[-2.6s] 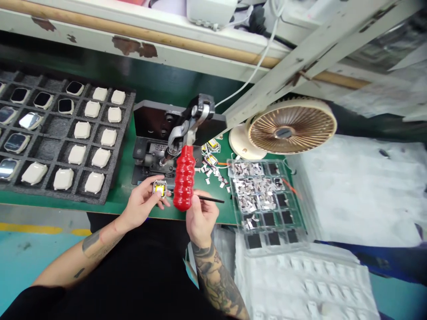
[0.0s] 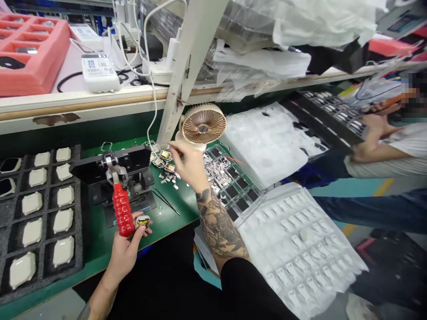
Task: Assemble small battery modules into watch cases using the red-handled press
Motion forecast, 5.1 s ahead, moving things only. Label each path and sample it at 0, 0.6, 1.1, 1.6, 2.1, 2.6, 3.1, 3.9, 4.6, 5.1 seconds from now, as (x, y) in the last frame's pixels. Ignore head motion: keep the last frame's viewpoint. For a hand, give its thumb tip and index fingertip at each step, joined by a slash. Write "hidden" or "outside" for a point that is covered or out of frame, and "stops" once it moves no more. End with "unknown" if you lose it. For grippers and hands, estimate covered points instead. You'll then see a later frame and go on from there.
watch case with yellow battery: (142, 222) (144, 223) (143, 223) (143, 224) (142, 229) (140, 233) (129, 232) (139, 226) (143, 230) (169, 227)
left hand: (142, 224)/(143, 214) (144, 226)/(145, 219) (144, 227)/(146, 220) (144, 226)/(145, 219) (148, 229)/(149, 226) (147, 235)/(152, 228) (135, 233)/(142, 229) (147, 228)/(149, 232) (145, 231)/(139, 225) (167, 230)/(160, 212)
right hand: (172, 148)/(165, 142) (195, 162)/(192, 159) (195, 162)/(190, 158) (204, 164)/(198, 161) (178, 191)/(177, 188) (145, 221)/(144, 221) (144, 221)/(140, 225) (144, 227)/(142, 224) (229, 215)/(232, 203) (303, 279)/(297, 271)

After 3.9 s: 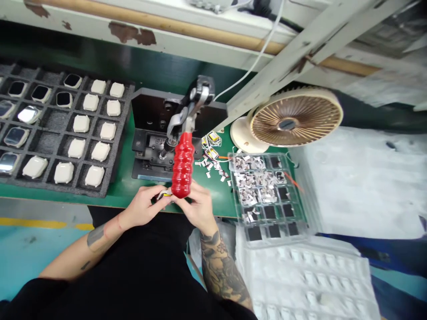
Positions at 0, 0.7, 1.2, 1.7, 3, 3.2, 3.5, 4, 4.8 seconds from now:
red press lever handle: (183, 165) (183, 165) (183, 165) (183, 165) (270, 29) outside outside outside (221, 114)
watch case with yellow battery: (167, 193) (169, 198) (194, 210) (187, 202) (153, 190) (146, 192) (144, 191) (157, 165) (154, 160)
watch case with white back: hidden hidden hidden hidden hidden hidden hidden (173, 179) (45, 146)
white watch back cover: hidden hidden outside (241, 223) (153, 189) (146, 191) (144, 190) (157, 164) (154, 160)
left hand: (170, 198)/(169, 202) (167, 199)/(163, 191) (189, 210)/(187, 190) (185, 205)/(181, 187) (159, 198)/(159, 180) (156, 200)/(151, 188) (148, 198)/(152, 183) (153, 172)/(162, 163) (45, 147)/(44, 135)
right hand: (168, 196)/(168, 191) (270, 236)/(285, 227) outside (227, 226)/(234, 217) unknown

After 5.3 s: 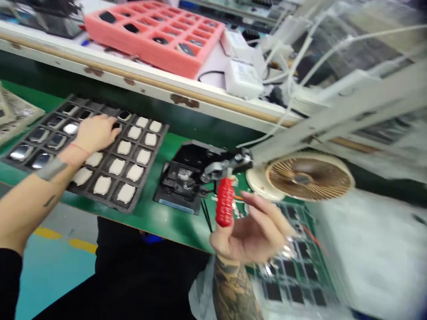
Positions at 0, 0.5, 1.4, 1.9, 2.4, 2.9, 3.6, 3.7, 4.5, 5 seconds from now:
red press lever handle: (225, 202) (211, 202) stops
black tweezers: (206, 214) (212, 211) (233, 244) (226, 242) (231, 243) (277, 219) (210, 225) (209, 217) stops
watch case with yellow battery: (116, 127) (141, 157) (194, 219) (187, 219) (187, 215) (192, 221) (194, 221) (194, 222) (193, 228) (196, 230)
right hand: (220, 211)/(241, 205) (213, 221)/(205, 212) (218, 235)/(217, 224) (210, 229)/(204, 223) (220, 232)/(212, 227) (265, 209)/(252, 211) (210, 235)/(218, 218) (242, 231)/(243, 217) (262, 230)/(258, 224) (205, 228)/(202, 224)

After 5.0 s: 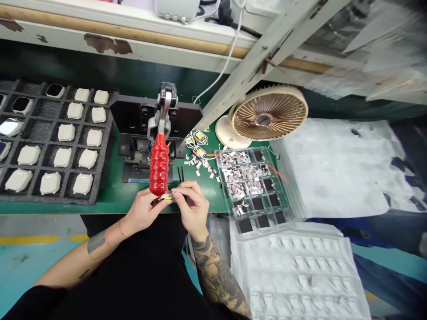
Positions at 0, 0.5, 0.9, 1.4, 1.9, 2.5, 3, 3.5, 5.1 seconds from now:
watch case with yellow battery: hidden hidden hidden hidden hidden hidden hidden (98, 176) (15, 134)
watch case with yellow battery: (167, 196) (164, 196) (159, 195) (163, 191) (171, 195) (165, 194) (165, 195) (155, 196) (145, 164)
white watch back cover: hidden hidden hidden hidden hidden hidden hidden (98, 175) (15, 134)
white watch back cover: hidden hidden hidden (294, 258) (297, 256) (165, 192) (165, 193) (155, 195) (145, 163)
left hand: (169, 200)/(170, 200) (168, 198)/(162, 204) (164, 198)/(159, 196) (167, 196)/(163, 177) (173, 202)/(167, 185) (165, 196)/(167, 183) (163, 196)/(167, 188) (161, 205)/(156, 193) (49, 136)/(54, 126)
right hand: (175, 192)/(171, 190) (164, 205)/(162, 190) (171, 216)/(178, 195) (290, 254)/(291, 246) (302, 260)/(307, 254) (169, 202)/(167, 192) (174, 195)/(170, 191) (190, 199)/(183, 118) unknown

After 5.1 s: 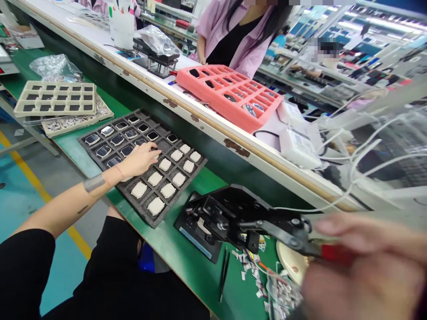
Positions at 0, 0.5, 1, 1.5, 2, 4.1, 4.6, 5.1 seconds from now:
black tweezers: (224, 275) (241, 292) (263, 316) (243, 304) (241, 296) (227, 269) (227, 269) hidden
watch case with yellow battery: (172, 138) (174, 140) (191, 185) (204, 255) (202, 255) hidden (208, 260) (203, 256)
white watch back cover: hidden hidden hidden hidden hidden outside outside (202, 254)
left hand: (156, 158)/(160, 154) (187, 133)/(175, 137) (194, 209)/(202, 189) (208, 262)/(209, 250) (208, 266)/(209, 252) unknown

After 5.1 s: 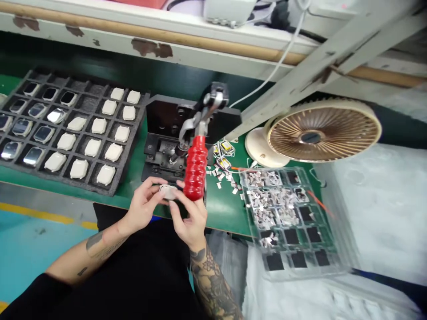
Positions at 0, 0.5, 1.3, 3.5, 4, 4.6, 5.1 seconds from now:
red press lever handle: (195, 168) (195, 168) (195, 168) (197, 163) (211, 165) stops
black tweezers: hidden hidden hidden hidden hidden (223, 199) (201, 205)
watch case with yellow battery: hidden hidden (158, 161) (83, 107) (85, 102) stops
watch case with yellow battery: (168, 192) (173, 197) (154, 193) hidden hidden hidden hidden
watch case with yellow battery: (68, 98) (68, 98) (68, 98) hidden (67, 101) (168, 192) (166, 186)
white watch back cover: hidden hidden (158, 160) (83, 107) (85, 102) stops
white watch back cover: (169, 191) (173, 195) (154, 192) hidden hidden hidden hidden
left hand: (166, 191)/(168, 181) (165, 197)/(173, 191) (154, 200)/(156, 187) (92, 107)/(83, 98) (85, 92)/(63, 105) (166, 193)/(169, 181) (170, 190)/(172, 179)
right hand: (174, 201)/(175, 188) (178, 197)/(173, 192) (184, 184)/(177, 169) (158, 164)/(159, 161) (196, 191)/(199, 177) (220, 200)/(212, 191) (186, 197)/(182, 192)

